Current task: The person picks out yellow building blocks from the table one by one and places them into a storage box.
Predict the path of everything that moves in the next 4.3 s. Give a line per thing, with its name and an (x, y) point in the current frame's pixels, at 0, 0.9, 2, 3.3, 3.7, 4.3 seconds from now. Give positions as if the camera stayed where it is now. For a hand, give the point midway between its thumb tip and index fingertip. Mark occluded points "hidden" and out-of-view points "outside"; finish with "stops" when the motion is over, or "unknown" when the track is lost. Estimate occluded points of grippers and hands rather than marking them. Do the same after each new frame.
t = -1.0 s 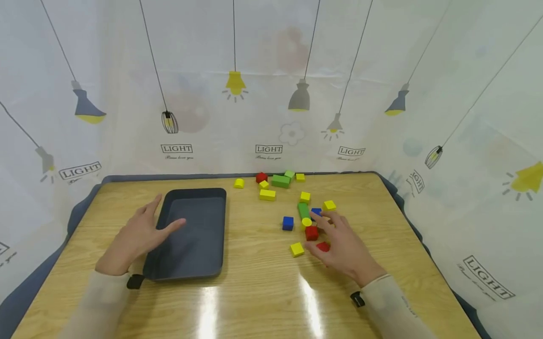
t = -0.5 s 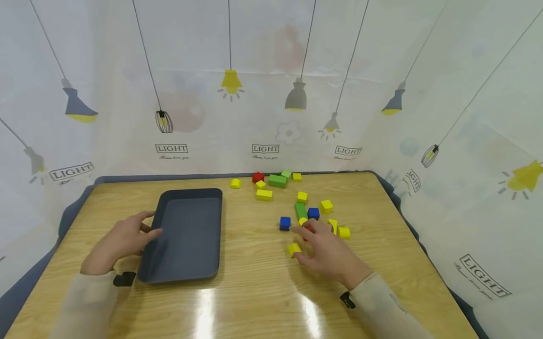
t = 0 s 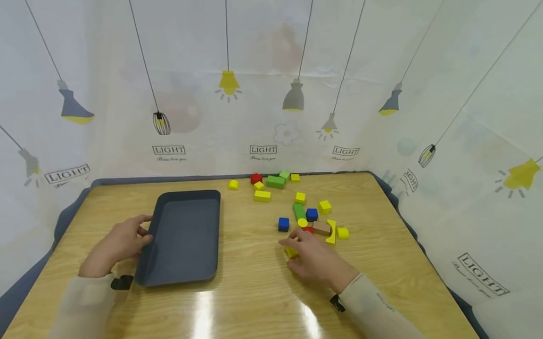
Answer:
yellow flat square block: (290, 251) (276, 248) (222, 245) (199, 258) stops
right hand: (283, 250) (273, 247) (220, 244) (205, 246) (216, 240) (239, 232)

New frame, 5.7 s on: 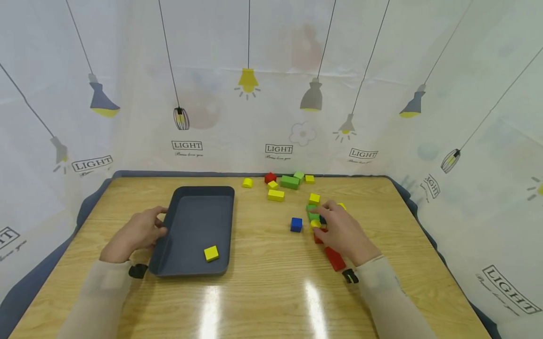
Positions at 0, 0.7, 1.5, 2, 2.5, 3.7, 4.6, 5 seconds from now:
yellow cylinder block: (315, 224) (315, 224) (314, 223) (311, 220) (291, 220) (214, 226) (196, 246) (196, 246)
right hand: (309, 219) (308, 221) (306, 222) (302, 218) (285, 219) (214, 226) (202, 230) (222, 217)

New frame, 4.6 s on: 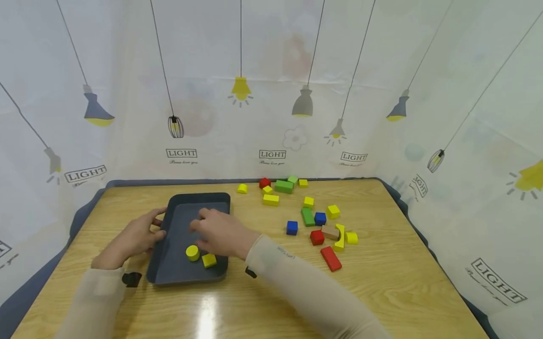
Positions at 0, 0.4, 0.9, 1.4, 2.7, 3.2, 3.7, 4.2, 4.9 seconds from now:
yellow arch block: (340, 236) (340, 236) (340, 236) hidden (340, 235) (340, 234) (340, 233) (339, 228) (327, 226)
right hand: (198, 235) (218, 222) (259, 217) (297, 221) (329, 232) (329, 233) (329, 231) (329, 225) (317, 223)

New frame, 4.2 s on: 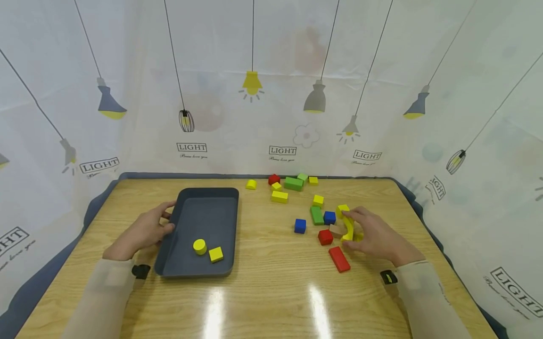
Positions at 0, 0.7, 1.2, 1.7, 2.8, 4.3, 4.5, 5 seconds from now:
yellow arch block: (349, 229) (336, 227) (314, 227) (288, 228) (229, 231) stops
right hand: (339, 225) (326, 223) (307, 224) (281, 224) (226, 228) (249, 224) (260, 223) (285, 217)

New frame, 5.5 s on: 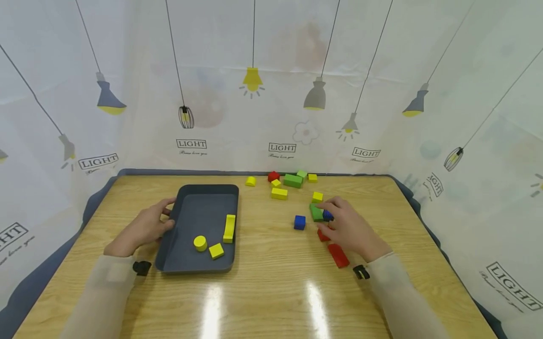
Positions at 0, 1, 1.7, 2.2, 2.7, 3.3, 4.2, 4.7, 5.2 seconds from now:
yellow half-round block: (360, 234) (359, 232) (360, 231) (360, 227) (355, 224) (335, 224) (289, 221) (260, 220) (233, 222)
right hand: (315, 216) (345, 230) (348, 231) (348, 227) (344, 224) (324, 224) (281, 221) (253, 221) (229, 224)

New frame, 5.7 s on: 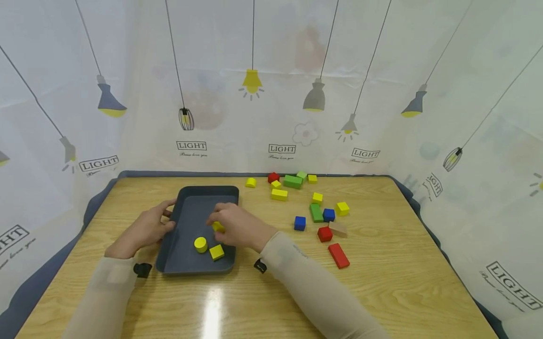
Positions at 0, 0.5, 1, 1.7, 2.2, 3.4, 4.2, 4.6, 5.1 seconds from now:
yellow long rectangular block: (279, 194) (279, 194) (279, 194) (276, 194) (275, 194) (276, 199) (266, 199) (254, 195) (237, 197)
right hand: (215, 228) (217, 222) (236, 208) (260, 194) (270, 194) (275, 201) (264, 198) (252, 194) (237, 197)

